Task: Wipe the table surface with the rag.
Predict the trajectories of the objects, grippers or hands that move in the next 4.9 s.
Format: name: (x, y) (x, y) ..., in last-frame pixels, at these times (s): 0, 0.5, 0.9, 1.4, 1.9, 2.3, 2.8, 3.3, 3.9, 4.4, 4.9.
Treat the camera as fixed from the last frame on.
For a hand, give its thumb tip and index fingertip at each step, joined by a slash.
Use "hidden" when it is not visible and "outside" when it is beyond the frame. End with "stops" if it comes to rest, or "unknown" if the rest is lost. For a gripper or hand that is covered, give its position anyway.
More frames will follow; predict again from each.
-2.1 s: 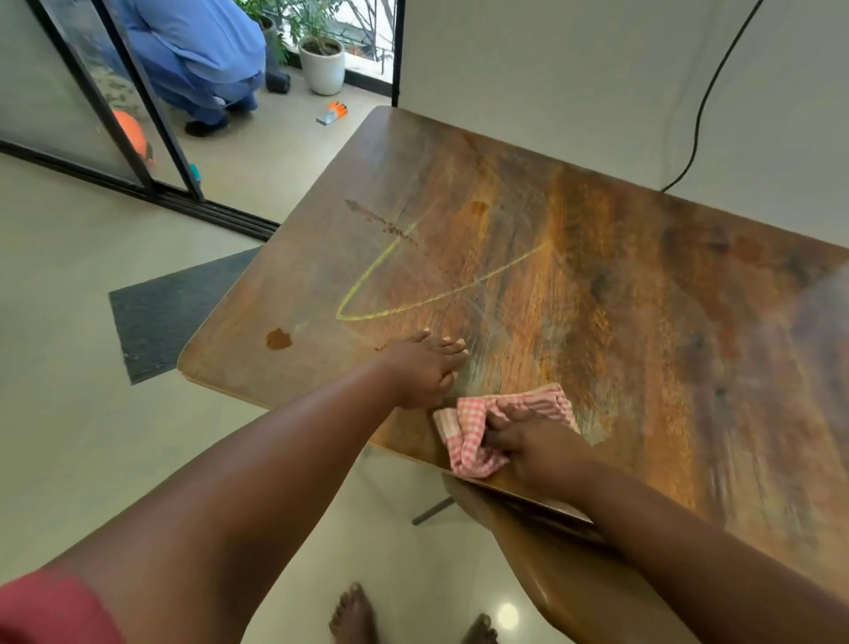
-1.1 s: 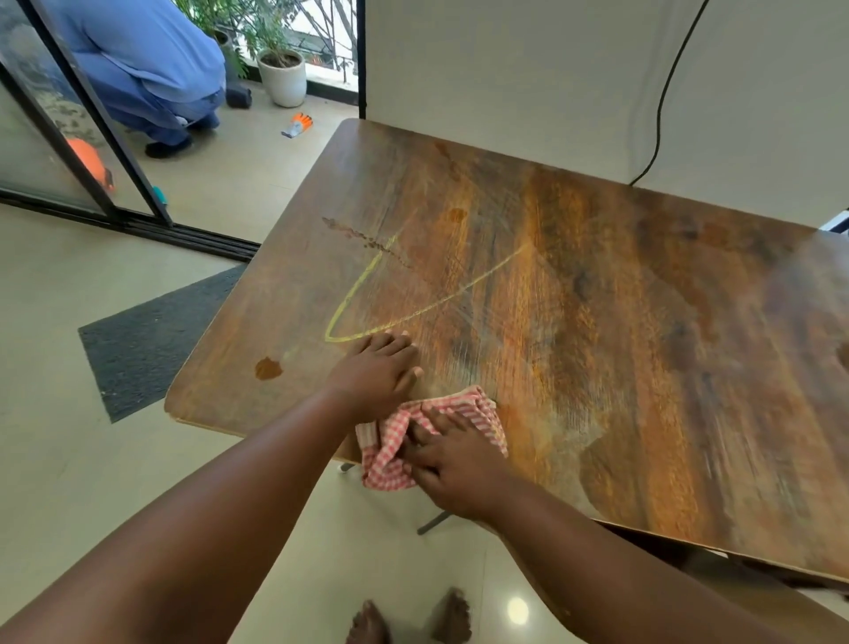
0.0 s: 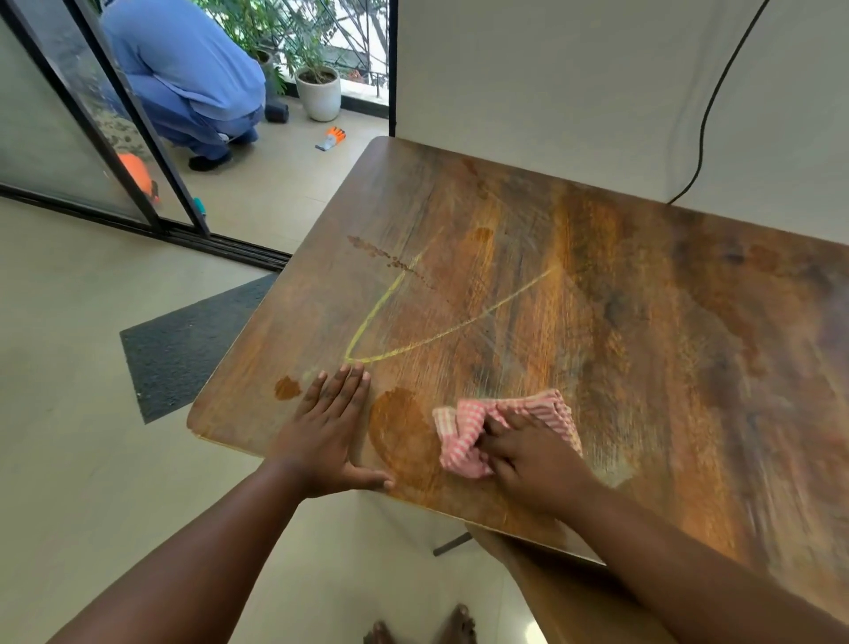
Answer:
red and white checkered rag: (505, 429) (488, 487) (481, 405) (511, 384) (515, 404) (493, 383) (512, 346) (522, 355) (534, 334) (516, 321) (521, 290)
left hand: (395, 479)/(361, 369) (393, 485)/(364, 371) (394, 484)/(366, 373) (394, 476)/(366, 372) (413, 439)/(393, 344) (453, 400)/(424, 325) (443, 357)/(431, 292) (432, 341)/(427, 282) (439, 322)/(429, 270) (441, 324)/(434, 271) (475, 289)/(457, 243)
right hand: (483, 450)/(465, 433) (480, 521)/(460, 500) (453, 424)/(441, 402) (484, 395)/(473, 376) (495, 425)/(475, 401) (475, 401)/(456, 377) (487, 354)/(479, 335) (499, 366)/(487, 345) (515, 347)/(505, 324) (494, 334)/(484, 314) (500, 298)/(492, 280)

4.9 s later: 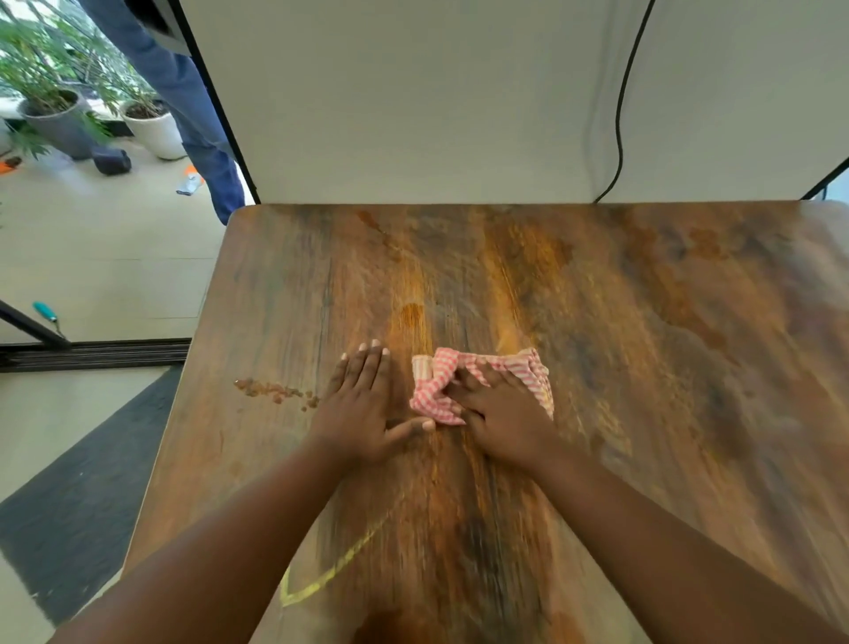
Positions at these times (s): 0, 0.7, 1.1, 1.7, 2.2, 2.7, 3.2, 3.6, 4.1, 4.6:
red and white checkered rag: (480, 382) (515, 363) (489, 317) (474, 287) (493, 286) (491, 287) (451, 256) (478, 231) (468, 228) (425, 221)
left hand: (428, 419)/(383, 345) (406, 346)/(366, 293) (406, 344)/(366, 290) (405, 342)/(367, 287) (403, 334)/(366, 280) (405, 315)/(367, 265) (406, 305)/(371, 259) (406, 292)/(371, 248) stops
right hand: (458, 403)/(441, 377) (495, 386)/(479, 363) (463, 332)/(451, 310) (449, 297)/(441, 278) (472, 297)/(461, 279) (472, 301)/(461, 282) (431, 267)/(421, 248) (458, 237)/(452, 218) (451, 239)/(441, 224) (408, 230)/(398, 216)

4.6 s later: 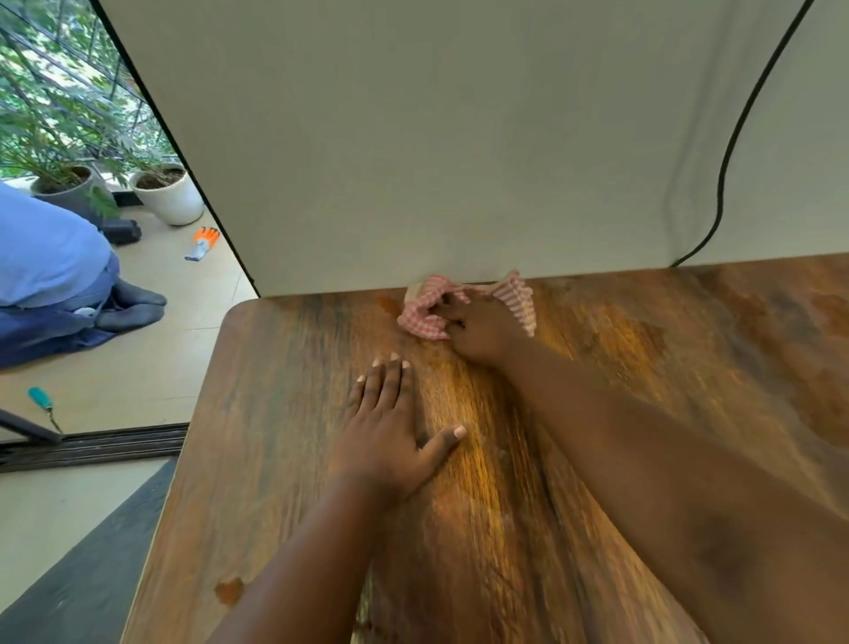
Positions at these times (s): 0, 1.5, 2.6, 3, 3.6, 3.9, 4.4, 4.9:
red and white checkered rag: (466, 305) (401, 301) (439, 365) (458, 425) (440, 464) (497, 477) outside outside
left hand: (459, 422)/(403, 354) (461, 421)/(395, 354) (426, 473)/(338, 396) (422, 517)/(332, 407) (384, 518)/(318, 422) (352, 510)/(304, 429) (331, 481)/(303, 433) (335, 545)/(296, 479)
right hand: (445, 319)/(430, 301) (379, 317)/(364, 302) (416, 386)/(392, 360) (447, 457)/(410, 429) (418, 500)/(387, 463) (479, 512)/(445, 478) outside outside

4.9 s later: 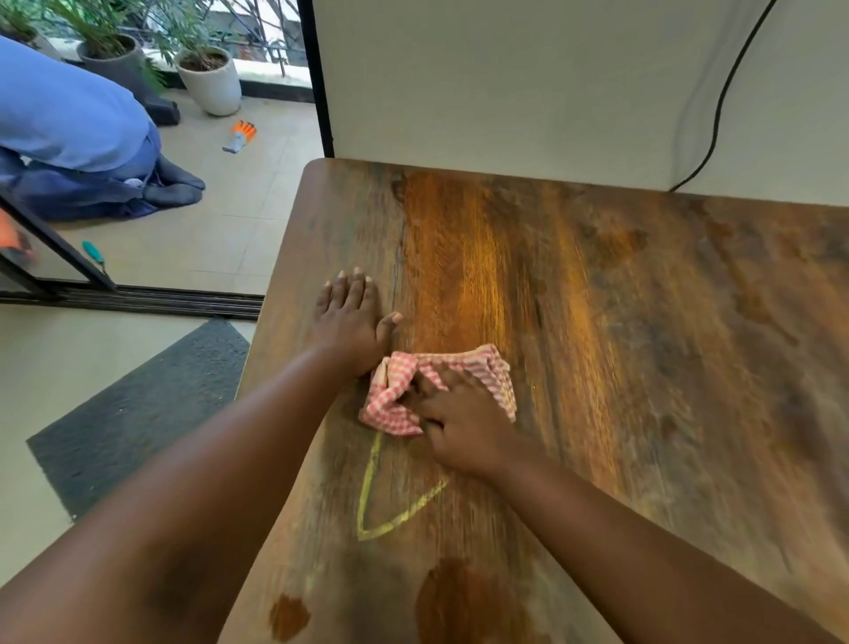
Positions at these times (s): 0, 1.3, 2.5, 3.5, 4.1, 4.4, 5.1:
red and white checkered rag: (438, 386) (400, 502) (404, 582) (394, 637) (348, 629) outside outside
left hand: (394, 311)/(367, 275) (360, 372)/(330, 325) (315, 447)/(272, 398) (319, 451)/(279, 395) (333, 459)/(296, 398) (330, 466)/(301, 401) (235, 500)/(229, 436)
right hand: (420, 416)/(394, 389) (380, 547)/(349, 508) (374, 625)/(349, 574) outside/(338, 623) outside/(291, 625) outside outside

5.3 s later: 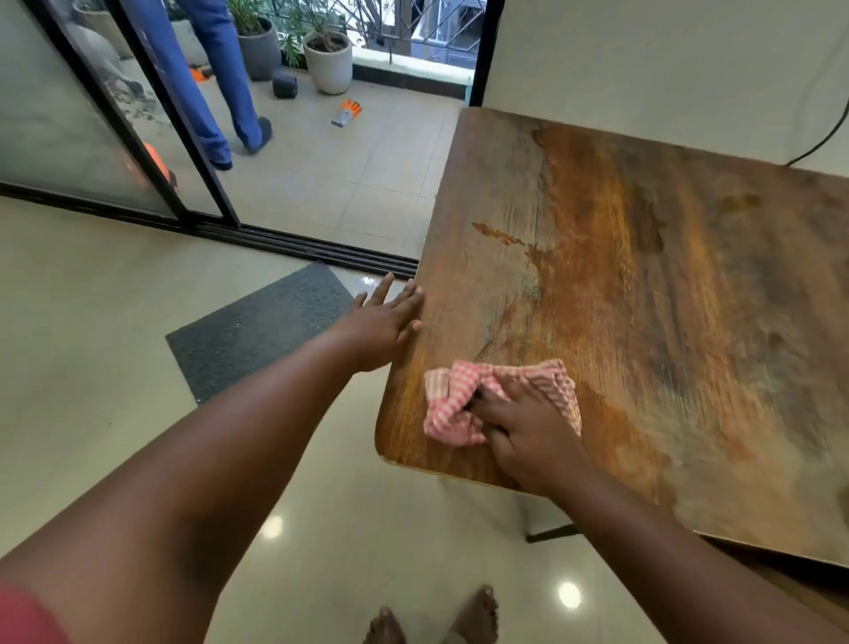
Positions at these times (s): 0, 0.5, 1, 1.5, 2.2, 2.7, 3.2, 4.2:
red and white checkered rag: (500, 400) (508, 404) (480, 382) (468, 334) (473, 306) (493, 336) (483, 309) (538, 263)
left hand: (419, 320)/(420, 286) (406, 316)/(423, 287) (407, 312)/(422, 286) (407, 305)/(420, 275) (390, 298)/(411, 260) (430, 267)/(442, 237) (456, 247)/(469, 224) (461, 232)/(475, 213)
right hand: (483, 418)/(458, 388) (488, 430)/(468, 401) (463, 404)/(441, 378) (449, 356)/(429, 336) (444, 319)/(436, 303) (465, 348)/(457, 335) (449, 314)/(446, 302) (507, 265)/(504, 258)

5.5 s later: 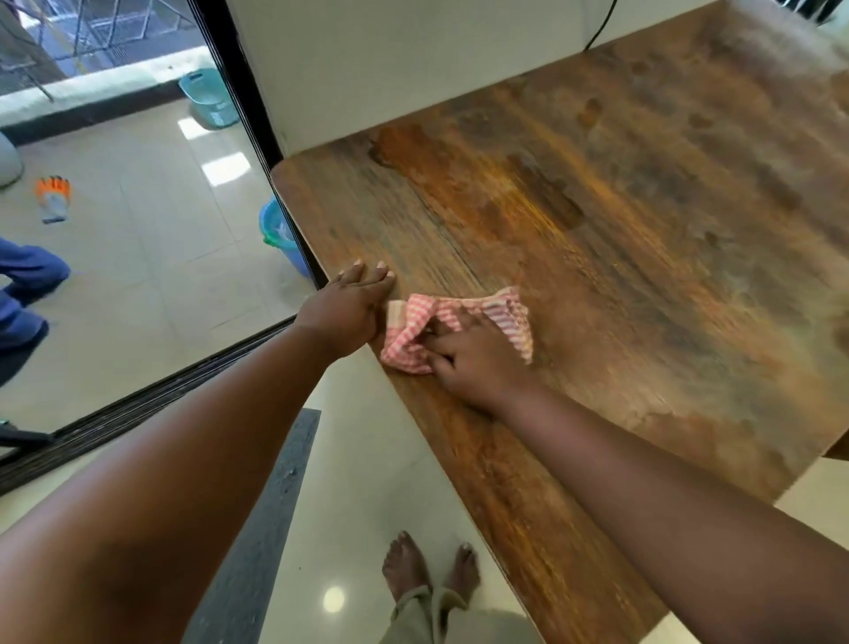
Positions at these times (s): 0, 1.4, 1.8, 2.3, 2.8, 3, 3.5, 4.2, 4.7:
red and white checkered rag: (456, 329) (454, 309) (497, 323) (476, 313) (441, 273) (466, 274) (408, 251) (394, 203) (401, 158)
left hand: (383, 300)/(393, 269) (394, 286)/(399, 253) (378, 260)/(392, 229) (386, 249)/(400, 216) (378, 240)/(370, 199) (361, 232)/(348, 187) (346, 204)/(345, 167) (311, 181)/(317, 153) (298, 180)/(305, 153)
right hand: (425, 350)/(413, 340) (424, 324)/(411, 315) (469, 334)/(461, 328) (451, 331)/(441, 318) (414, 286)/(404, 277) (444, 292)/(430, 278) (383, 267)/(371, 265) (370, 212)/(362, 211) (375, 160)/(372, 155)

